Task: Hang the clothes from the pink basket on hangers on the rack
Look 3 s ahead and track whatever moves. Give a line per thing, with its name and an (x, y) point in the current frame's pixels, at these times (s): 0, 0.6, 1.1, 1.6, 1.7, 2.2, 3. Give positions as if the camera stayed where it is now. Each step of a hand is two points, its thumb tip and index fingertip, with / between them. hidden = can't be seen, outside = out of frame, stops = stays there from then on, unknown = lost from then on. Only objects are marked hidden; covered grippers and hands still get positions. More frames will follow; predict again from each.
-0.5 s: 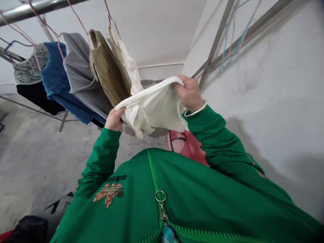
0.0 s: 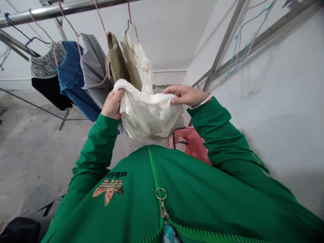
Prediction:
plain cream top: (148, 113) (154, 116) (168, 111) (154, 125) (153, 125) (153, 122) (153, 122)
right hand: (169, 100)/(161, 96) (163, 89)/(162, 96) (201, 80)/(198, 84) (182, 120)/(180, 119) (182, 115)/(180, 116) (174, 117)/(174, 113) (185, 106)/(182, 108)

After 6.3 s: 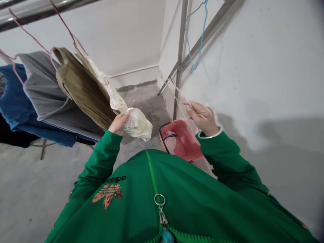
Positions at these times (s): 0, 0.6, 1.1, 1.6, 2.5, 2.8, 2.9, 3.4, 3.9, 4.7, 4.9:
plain cream top: (138, 125) (141, 129) (135, 135) (145, 134) (135, 133) (140, 130) (139, 128) (139, 125) (155, 125) (146, 118) (140, 120)
pale pink hanger: (183, 107) (163, 128) (159, 127) (156, 125) (140, 113) (142, 116) (142, 110) (146, 110) (151, 101) (145, 95) (142, 97)
left hand: (132, 109)/(134, 111) (139, 119)/(139, 114) (129, 114)/(129, 114) (144, 122)/(145, 122) (119, 120)/(119, 117) (121, 119)/(120, 118) (120, 116)/(118, 113) (123, 114)/(124, 111) (115, 118)/(115, 118) (113, 112)/(114, 114) (107, 112)/(108, 114)
right hand: (186, 109)/(182, 105) (165, 127)/(161, 129) unknown

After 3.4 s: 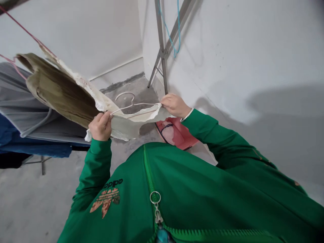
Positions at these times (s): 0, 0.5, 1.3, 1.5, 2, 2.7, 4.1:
plain cream top: (133, 123) (147, 120) (137, 115) (132, 118) (143, 128) (141, 90) (122, 88)
pale pink hanger: (134, 107) (137, 97) (129, 92) (126, 95) (145, 112) (112, 50) hidden
left hand: (111, 115)/(111, 113) (104, 122)/(105, 122) (99, 116)/(101, 118) (93, 117)/(95, 119) (109, 123)/(110, 124) (126, 141)/(129, 139) (151, 153)/(151, 155)
right hand: (160, 105)/(157, 106) (167, 95)/(163, 97) (166, 92)/(164, 89) (171, 92)/(168, 91) (175, 116)/(171, 117) (139, 66)/(148, 73) unknown

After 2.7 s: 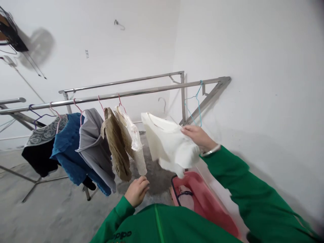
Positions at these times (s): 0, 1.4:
plain cream top: (170, 143) (151, 136)
left hand: (146, 186)/(149, 186) (166, 219)/(165, 225)

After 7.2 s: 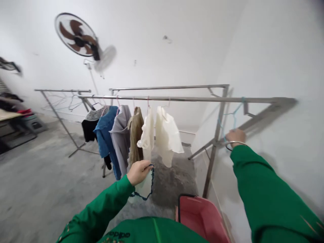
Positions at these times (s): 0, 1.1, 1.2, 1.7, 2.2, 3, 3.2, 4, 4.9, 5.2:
white top with blue trim: (144, 184) (158, 170) (160, 175) (160, 185) (164, 184) (174, 177) (173, 161) (148, 178) (160, 169) (166, 170)
light blue hanger: (230, 122) (184, 182) (179, 181) (182, 181) (185, 183) (189, 160) (188, 142) (165, 151) (169, 145) (177, 153)
left hand: (155, 168)/(152, 170) (172, 153)/(170, 155) (175, 159)/(172, 160) (139, 152)/(143, 153) (149, 160)/(146, 161) (166, 154)/(166, 153) (161, 141)/(161, 141) (140, 148)/(142, 147) (146, 144)/(148, 141) (152, 149)/(155, 145)
right hand: (224, 126)/(230, 132) (191, 184)/(188, 163) (181, 180)/(178, 159) (186, 180)/(187, 183) (188, 181)/(193, 184) (182, 158)/(187, 160) (193, 145)/(196, 142) unknown

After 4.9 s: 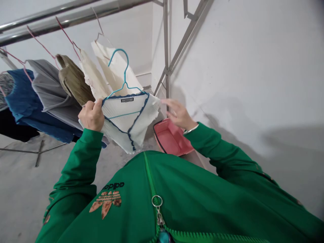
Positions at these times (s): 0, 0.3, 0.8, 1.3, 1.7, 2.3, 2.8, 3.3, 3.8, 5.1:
white top with blue trim: (128, 120) (133, 117) (142, 121) (140, 120) (146, 120) (136, 119) (186, 118) (160, 76) (144, 85) (143, 86)
light blue hanger: (125, 93) (136, 96) (143, 94) (146, 88) (139, 95) (137, 89) (170, 84) (148, 24) (132, 39) (131, 44)
left hand: (99, 105)/(101, 100) (109, 105)/(110, 101) (107, 120)/(104, 121) (94, 113)/(94, 116) (110, 113)/(108, 103) (103, 103)/(103, 105) (113, 124)/(114, 123) (118, 139)/(120, 139) (112, 149)/(113, 150) (119, 151)/(121, 152)
right hand: (163, 114)/(157, 108) (157, 103)/(156, 103) (166, 97)/(170, 102) (171, 96)/(175, 103) (166, 99)/(168, 104) (172, 107)/(169, 107) (221, 85)/(215, 89) (179, 41)/(178, 47) (149, 52)/(150, 56) (147, 62)/(148, 65)

